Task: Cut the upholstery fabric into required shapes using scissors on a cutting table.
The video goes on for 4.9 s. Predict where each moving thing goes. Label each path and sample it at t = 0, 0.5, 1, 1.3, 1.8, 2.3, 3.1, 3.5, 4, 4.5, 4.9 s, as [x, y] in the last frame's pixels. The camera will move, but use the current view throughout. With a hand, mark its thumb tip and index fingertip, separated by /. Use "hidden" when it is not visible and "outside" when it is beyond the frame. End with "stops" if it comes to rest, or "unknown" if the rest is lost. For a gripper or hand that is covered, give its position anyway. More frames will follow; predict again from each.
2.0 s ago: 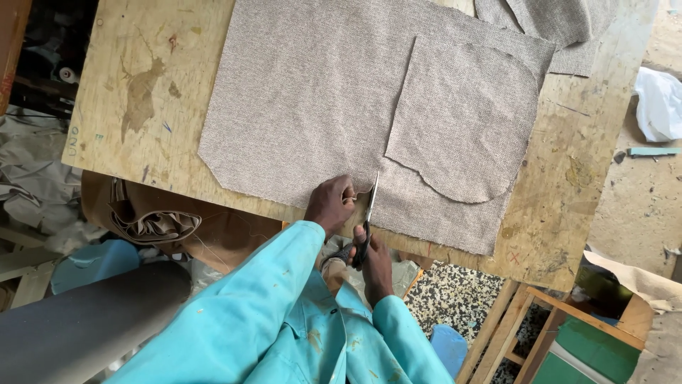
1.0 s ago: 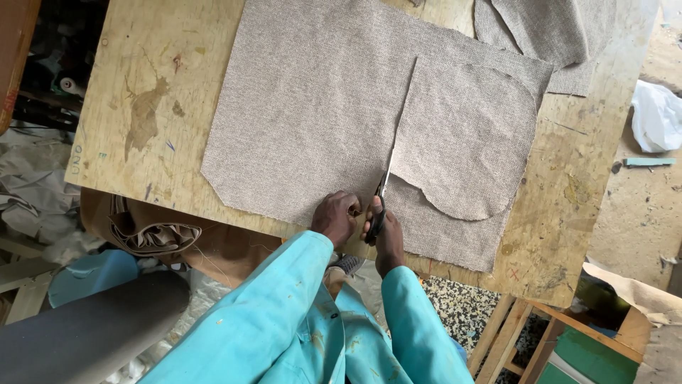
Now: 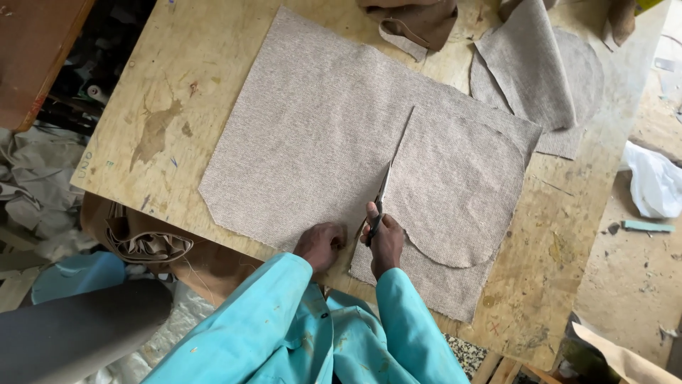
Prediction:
black-handled scissors: [379, 203] [385, 189] [391, 176] [395, 166] [400, 151] [403, 138] [415, 114] [422, 102] [445, 107] [431, 235] [462, 268]
large beige fabric sheet: [314, 144] [315, 145] [310, 146] [310, 146] [310, 146] [310, 146] [310, 146] [310, 146] [308, 145] [283, 122] [266, 126]
left hand: [331, 243]/[338, 244] [331, 247]/[332, 248] [377, 164]/[391, 144] [374, 158]/[397, 133] [374, 154]/[396, 132] [388, 163]/[394, 133] [392, 147]/[398, 133] [387, 147]/[397, 131] [378, 159]/[393, 142] [315, 125]/[321, 109] [391, 191]/[373, 179]
right hand: [367, 202]/[366, 222] [371, 186]/[371, 206] [381, 170]/[375, 192] [385, 161]/[380, 184] [387, 152]/[386, 173] [389, 135]/[389, 157] [403, 105]/[401, 130] [412, 93]/[409, 119] [426, 109]/[425, 129] [413, 234]/[411, 252] [432, 265]/[437, 283]

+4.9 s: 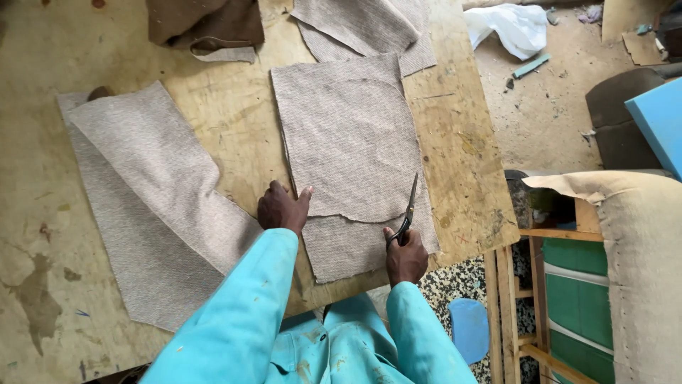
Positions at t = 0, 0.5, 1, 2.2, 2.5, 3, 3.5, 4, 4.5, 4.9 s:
black-handled scissors: [409, 213] [400, 216] [422, 210] [475, 255] [430, 289] [415, 306] [414, 298] [416, 295] [417, 280] [422, 273]
rounded beige fabric template: [350, 151] [356, 153] [356, 171] [393, 185] [391, 183] [388, 183] stops
beige fabric panel: [354, 173] [358, 173] [360, 186] [399, 187] stops
left hand: [311, 192]/[288, 192] [305, 195]/[297, 201] [324, 227]/[317, 233] [409, 252]/[406, 263] [407, 255]/[401, 264] [411, 256]/[402, 265] stops
right hand: [385, 229]/[399, 239] [398, 247]/[411, 241] [428, 242]/[438, 225] [469, 260]/[459, 275] [425, 301]/[415, 314] [410, 312]/[400, 329] [408, 304]/[400, 320] [405, 300]/[403, 321] [404, 285]/[399, 303] [408, 274]/[402, 292]

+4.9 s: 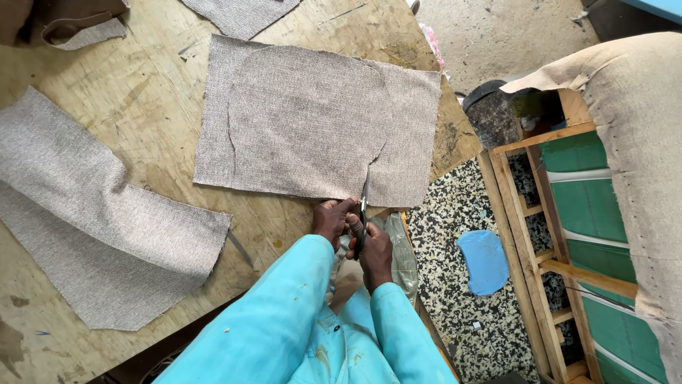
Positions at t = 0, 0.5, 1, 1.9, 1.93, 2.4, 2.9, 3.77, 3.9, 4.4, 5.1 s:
black-handled scissors: [363, 210] [364, 204] [356, 203] [358, 178] [357, 179] [363, 176] [370, 173] [378, 167] [380, 162] [386, 155] [391, 141]
left hand: [357, 198]/[348, 210] [358, 199]/[351, 210] [365, 146]/[379, 126] [369, 155]/[378, 130] stops
right hand: [346, 214]/[349, 236] [349, 207]/[352, 229] [340, 203]/[337, 227] [339, 176]/[329, 197] [339, 177]/[329, 198] [349, 175]/[343, 194] [357, 172]/[352, 192] [362, 171]/[365, 193] [366, 163]/[367, 188] [372, 152]/[374, 178] [377, 143]/[385, 169]

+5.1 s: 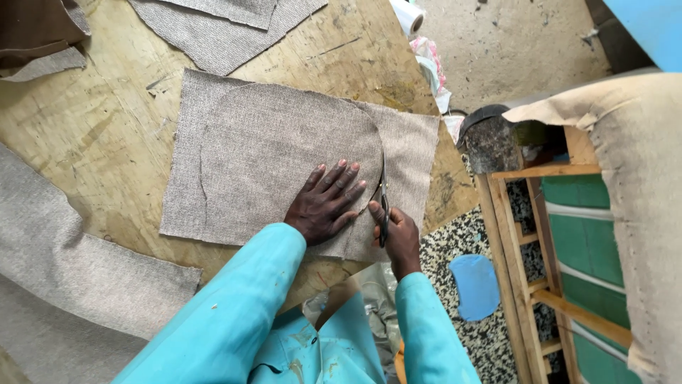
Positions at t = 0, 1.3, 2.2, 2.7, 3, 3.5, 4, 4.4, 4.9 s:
black-handled scissors: [384, 198] [397, 175] [397, 159] [399, 146] [399, 140] [395, 133] [392, 128] [389, 123] [385, 114]
left hand: [359, 216]/[366, 183] [385, 157]/[371, 117] stops
right hand: [368, 202]/[375, 226] [386, 192]/[397, 210] [393, 184]/[410, 190] [397, 176]/[419, 178] [397, 169]/[421, 168] [393, 161]/[416, 158] [395, 158]/[415, 153] [395, 151]/[416, 147] [391, 140]/[414, 133]

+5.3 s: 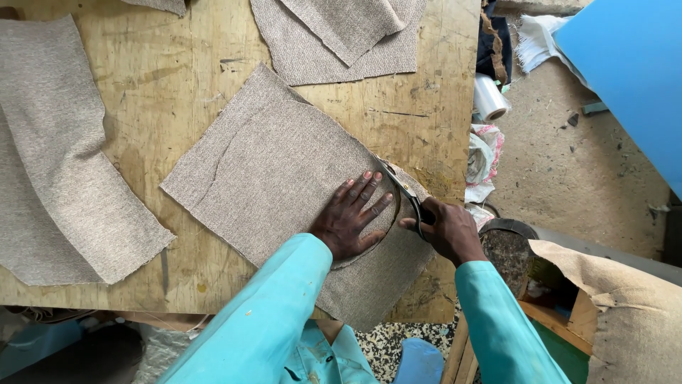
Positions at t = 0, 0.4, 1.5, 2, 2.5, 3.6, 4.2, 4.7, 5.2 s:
black-handled scissors: [407, 192] [407, 190] [430, 297] [370, 273] [265, 242] [174, 302] [149, 281] [152, 277] [158, 267]
rounded beige fabric template: [298, 183] [298, 183] [303, 191] [300, 192] [304, 197] [293, 206] [281, 208] [287, 206] [285, 204]
beige fabric panel: [306, 190] [306, 190] [286, 176] [292, 177] [305, 181] [303, 188] stops
small beige fabric scrap: hidden hidden [473, 301] [401, 313] [335, 324] stops
left hand: [385, 236]/[390, 195] [384, 237]/[390, 195] [367, 226]/[373, 198] [281, 235]/[288, 208] [219, 188]/[180, 147] [189, 226]/[189, 220] [186, 230]/[168, 231] [193, 229]/[179, 229] [188, 229]/[179, 229]
right hand: [401, 223]/[425, 223] [401, 219]/[425, 220] [396, 298]/[415, 310] [352, 281]/[360, 281] [250, 276]/[269, 267] [162, 311]/[153, 325] [142, 284]/[132, 301] [132, 282]/[134, 300] [141, 271]/[144, 296]

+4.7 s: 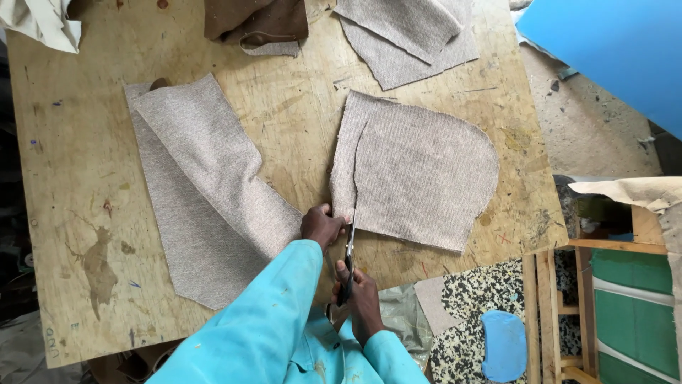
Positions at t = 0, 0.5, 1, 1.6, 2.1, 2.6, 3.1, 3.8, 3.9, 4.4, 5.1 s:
black-handled scissors: [350, 256] [354, 246] [357, 236] [367, 230] [374, 223] [366, 220] [360, 208] [354, 196] [354, 196] [354, 184] [352, 167]
left hand: [350, 218]/[340, 221] [350, 218]/[342, 220] [348, 219]/[341, 221] [348, 225]/[344, 224] [348, 220]/[339, 210] [348, 219]/[330, 207] [349, 221]/[345, 221] [342, 211]/[329, 211] [334, 188]/[320, 186] [331, 183]/[330, 188] [331, 186]/[331, 193]
right hand: [338, 262]/[339, 281] [343, 252]/[348, 273] [346, 244]/[355, 264] [353, 244]/[365, 262] [366, 231]/[377, 244] [358, 231]/[368, 247] [345, 214]/[352, 234] [341, 199]/[345, 220] [340, 199]/[344, 219] [341, 188]/[342, 210] [339, 167]/[340, 192]

